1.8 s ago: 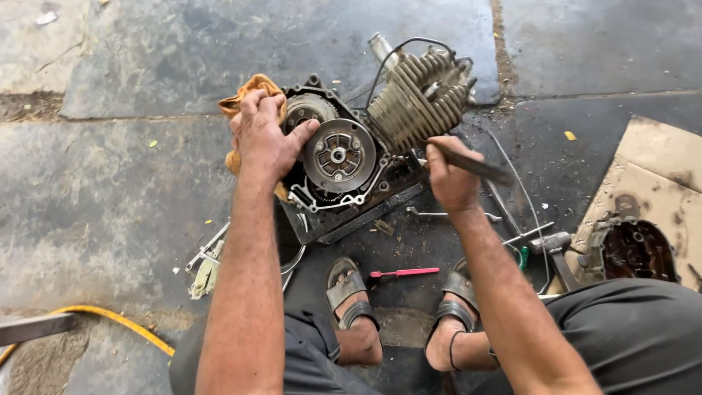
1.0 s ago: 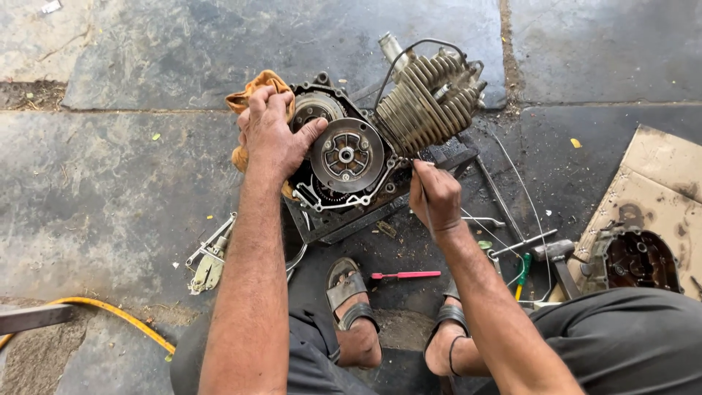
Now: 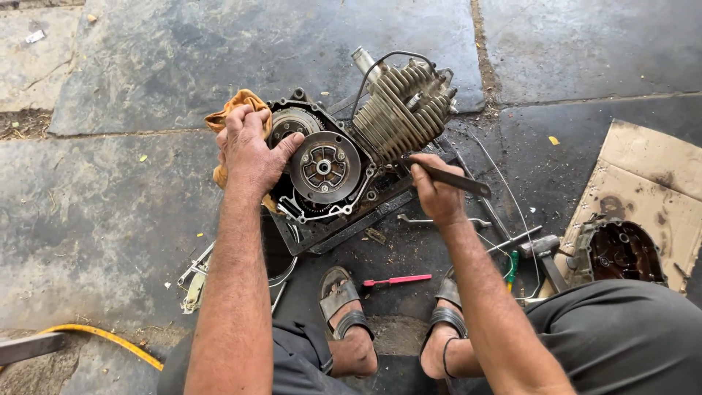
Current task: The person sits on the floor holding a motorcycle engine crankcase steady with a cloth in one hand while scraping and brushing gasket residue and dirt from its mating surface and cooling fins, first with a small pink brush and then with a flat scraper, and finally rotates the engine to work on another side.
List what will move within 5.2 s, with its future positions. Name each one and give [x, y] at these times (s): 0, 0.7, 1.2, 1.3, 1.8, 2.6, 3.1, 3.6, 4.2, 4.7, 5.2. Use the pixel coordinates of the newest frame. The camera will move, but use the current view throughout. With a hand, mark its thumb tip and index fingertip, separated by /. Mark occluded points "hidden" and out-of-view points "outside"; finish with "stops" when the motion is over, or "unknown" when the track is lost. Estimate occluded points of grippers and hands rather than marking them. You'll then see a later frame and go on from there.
flat dark metal scraper blade: [448, 177] [425, 167] [447, 180] [433, 186] [415, 176] [421, 182] [428, 198] [426, 196] [438, 157] [441, 184] [451, 167]
right hand: [415, 164]/[409, 162] [403, 156]/[401, 157] [411, 161]/[409, 162] [407, 163]/[404, 159] [402, 162]/[399, 168] [397, 171]/[397, 173] [409, 173]/[405, 173] [403, 170]/[402, 169] [412, 160]/[412, 170] [413, 157]/[412, 168] [419, 144]/[424, 159]

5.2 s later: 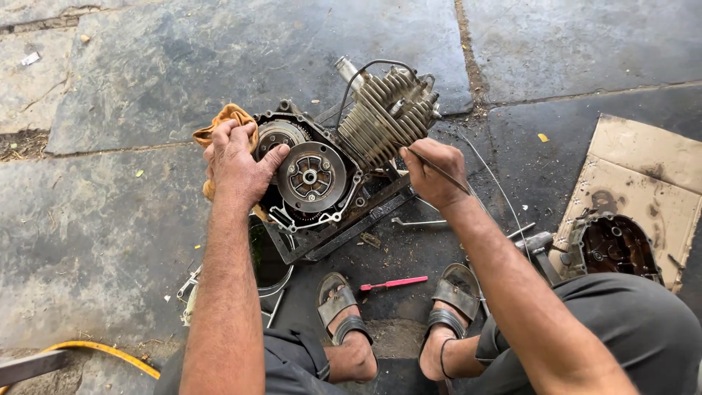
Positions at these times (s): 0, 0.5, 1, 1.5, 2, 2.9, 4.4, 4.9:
flat dark metal scraper blade: [438, 170] [461, 117] [423, 119] [400, 100] [444, 135] [421, 170] [420, 250] [420, 250]
pink toothbrush: [395, 283] [395, 283] [395, 283] [395, 283] [395, 283] [395, 283] [406, 247] [364, 148]
right hand: [404, 148]/[411, 163] [424, 116]/[422, 121] [401, 112]/[398, 114] [401, 105]/[400, 114] [413, 121]/[410, 124] [418, 182]/[424, 191] [431, 252]/[428, 251] [391, 170]/[377, 156]

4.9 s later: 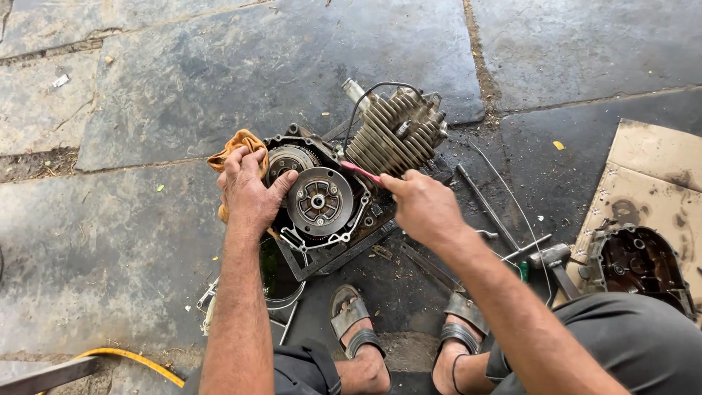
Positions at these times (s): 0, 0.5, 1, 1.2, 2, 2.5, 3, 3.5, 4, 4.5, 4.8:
pink toothbrush: [365, 173] [369, 176] [367, 159] [381, 159] [413, 223] [375, 237] [370, 235] [361, 246] [361, 249] [358, 257] [404, 263]
right hand: [396, 191]/[381, 177] [397, 192]/[392, 177] [397, 171]/[394, 167] [399, 173]/[388, 169] [416, 242]/[415, 228] [378, 264]/[370, 242] [377, 268]/[377, 243] [367, 282]/[367, 258] [369, 283]/[370, 255] [351, 243]/[344, 240] [402, 255]/[389, 252]

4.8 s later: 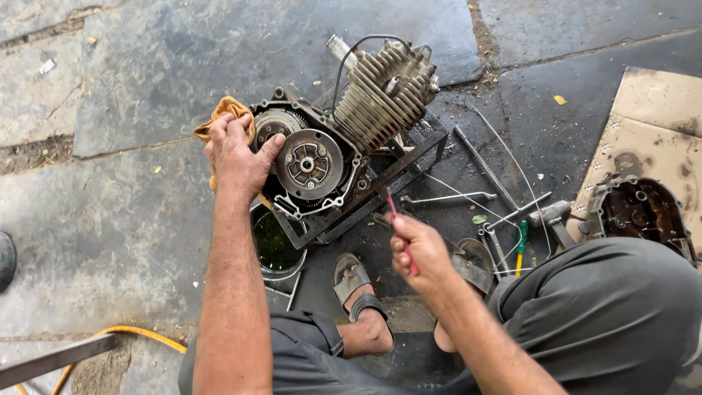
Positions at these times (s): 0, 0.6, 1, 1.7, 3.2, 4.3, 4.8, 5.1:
pink toothbrush: [399, 226] [365, 220] [383, 206] [388, 200] [333, 236] [344, 208] stops
right hand: [398, 219]/[386, 218] [367, 241]/[362, 229] [380, 229]/[384, 214] [382, 221]/[379, 226] [347, 244]/[361, 253] [361, 203]/[376, 215] [368, 207]/[379, 212] [360, 209]/[377, 217]

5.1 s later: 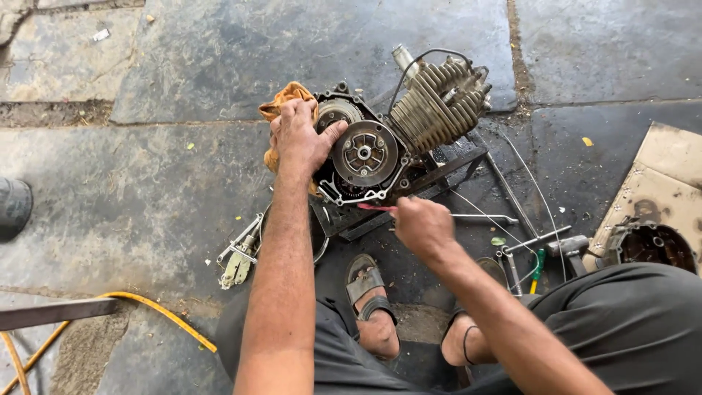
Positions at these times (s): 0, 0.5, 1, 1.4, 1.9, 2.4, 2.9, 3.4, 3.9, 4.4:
pink toothbrush: [378, 207] [425, 187] [410, 197] [418, 184] [464, 158] [483, 188] [480, 155] [478, 159] [434, 168] [424, 162]
right hand: [393, 208]/[407, 219] [445, 198]/[453, 199] [420, 212]/[416, 229] [425, 207]/[424, 222] [481, 180]/[474, 176] [495, 195]/[507, 203] [491, 174]/[494, 179] [476, 180]/[468, 194] [441, 183]/[425, 196] [430, 179]/[415, 198]

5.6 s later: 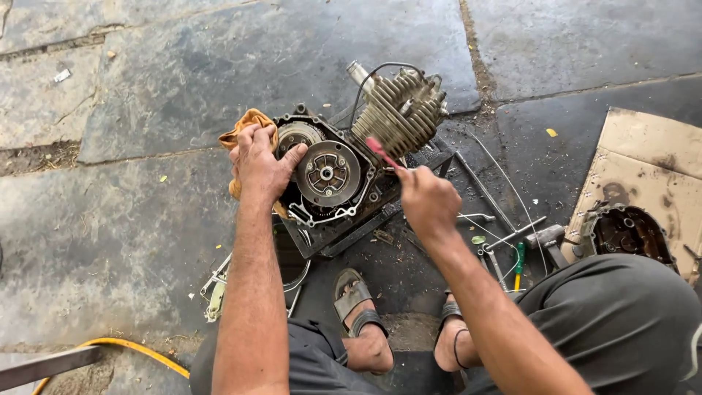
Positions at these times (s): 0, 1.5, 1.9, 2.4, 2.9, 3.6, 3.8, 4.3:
pink toothbrush: [386, 157] [432, 197] [428, 193] [409, 249] [433, 229] [481, 228] stops
orange cloth: [247, 128] [265, 146] [135, 160] [419, 319] [442, 287] [481, 250] stops
motorcycle engine with open crankcase: [350, 149] [350, 149] [350, 149] [350, 149] [350, 149] [350, 149] [351, 148] [364, 152]
left hand: [308, 151]/[272, 129] [268, 136]/[267, 129] [136, 170]/[127, 148] [382, 252]/[393, 247] [423, 258]/[426, 263] [247, 198]/[260, 208] [274, 197]/[284, 213] [267, 192]/[289, 196]
right hand: [401, 169]/[411, 190] [448, 200]/[462, 214] [429, 223]/[449, 225] [390, 259]/[386, 263] [432, 248]/[430, 253] [493, 200]/[501, 205] [493, 112]/[495, 122] [472, 76]/[458, 92]

